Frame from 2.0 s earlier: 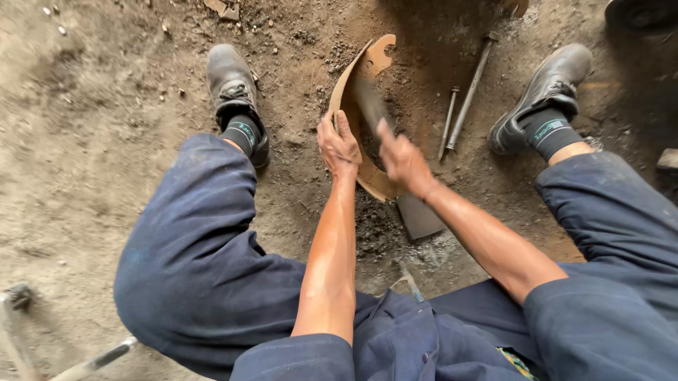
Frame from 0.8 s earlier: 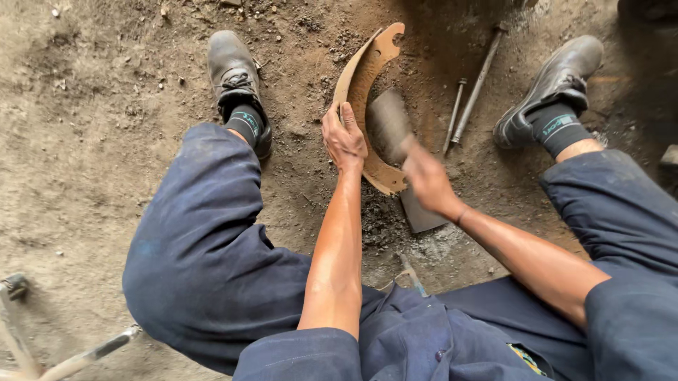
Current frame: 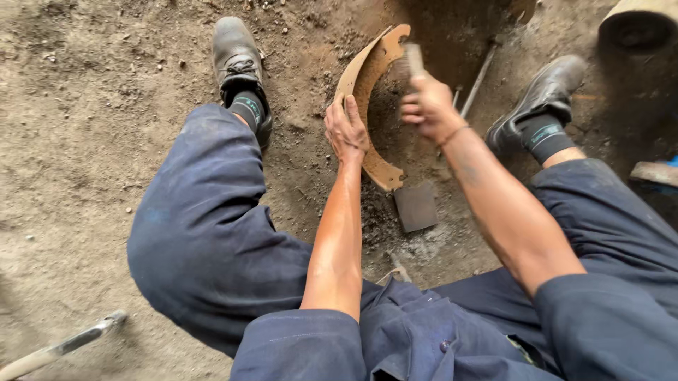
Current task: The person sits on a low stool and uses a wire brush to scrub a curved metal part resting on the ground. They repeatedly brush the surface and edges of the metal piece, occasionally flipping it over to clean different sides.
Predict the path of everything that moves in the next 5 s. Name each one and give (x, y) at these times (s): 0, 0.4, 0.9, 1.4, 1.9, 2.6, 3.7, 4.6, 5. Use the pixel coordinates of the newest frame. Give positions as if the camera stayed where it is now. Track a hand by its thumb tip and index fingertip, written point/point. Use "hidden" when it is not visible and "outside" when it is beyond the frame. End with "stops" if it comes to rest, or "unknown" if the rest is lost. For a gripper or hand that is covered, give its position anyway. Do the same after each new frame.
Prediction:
wire brush: (416, 68) (425, 105) (437, 129) (389, 156) (385, 165) (383, 153) (386, 167) (395, 75) (416, 192)
right hand: (413, 77)/(407, 78) (435, 119)/(427, 107) (442, 141)/(441, 127) (410, 186)/(398, 163) (420, 198)/(394, 171) (405, 181)/(390, 160) (405, 196)/(396, 173) (398, 116)/(398, 91) (442, 220)/(425, 192)

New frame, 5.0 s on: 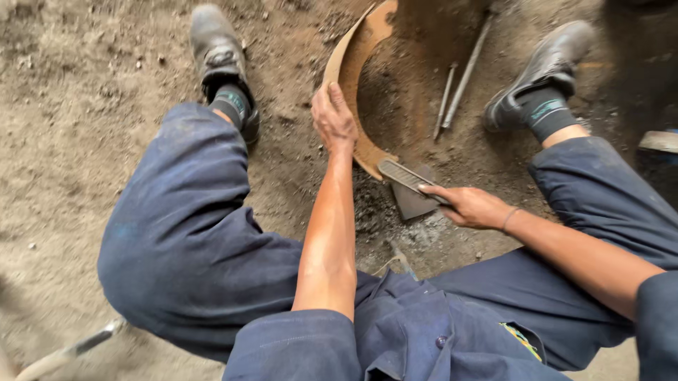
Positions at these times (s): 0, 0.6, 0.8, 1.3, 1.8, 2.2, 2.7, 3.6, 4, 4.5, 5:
wire brush: (410, 180) (423, 168) (421, 79) (429, 102) (410, 130) (372, 135) (364, 122) (430, 65) (438, 10) outside outside
rusty curved brake shoe: (343, 83) (342, 80) (342, 79) (341, 80) (341, 81) (339, 82) (337, 79) (368, 79) (363, 81) (428, 203) (428, 203)
left hand: (332, 86)/(328, 82) (329, 81)/(326, 77) (327, 80)/(326, 76) (329, 82)/(327, 79) (327, 85)/(326, 81) (323, 87)/(320, 83) (317, 84)/(313, 79) (339, 75)/(335, 71) outside outside outside
right hand: (439, 207)/(419, 180) (433, 185)/(430, 159) (423, 92)/(417, 76) (434, 113)/(425, 112) (423, 137)/(415, 142) (380, 134)/(378, 143) (368, 126)/(366, 128) (429, 108)/(431, 72) (469, 47)/(453, 2) outside outside

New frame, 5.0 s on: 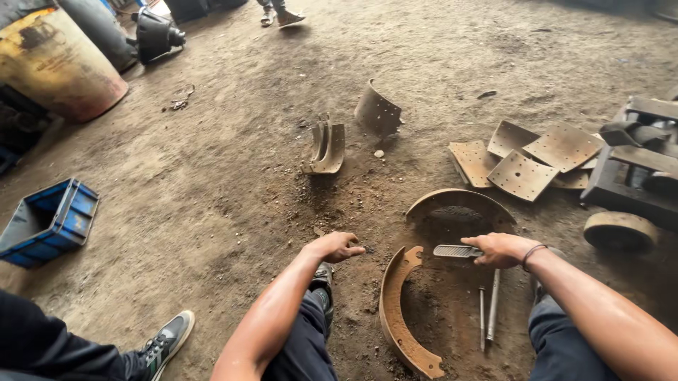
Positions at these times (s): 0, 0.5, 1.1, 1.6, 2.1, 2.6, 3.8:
right hand: (477, 263)/(463, 239) (473, 272)/(459, 251) (476, 268)/(461, 247) (476, 267)/(461, 247) (475, 267)/(459, 246) (475, 269)/(458, 249) (471, 271)/(456, 252)

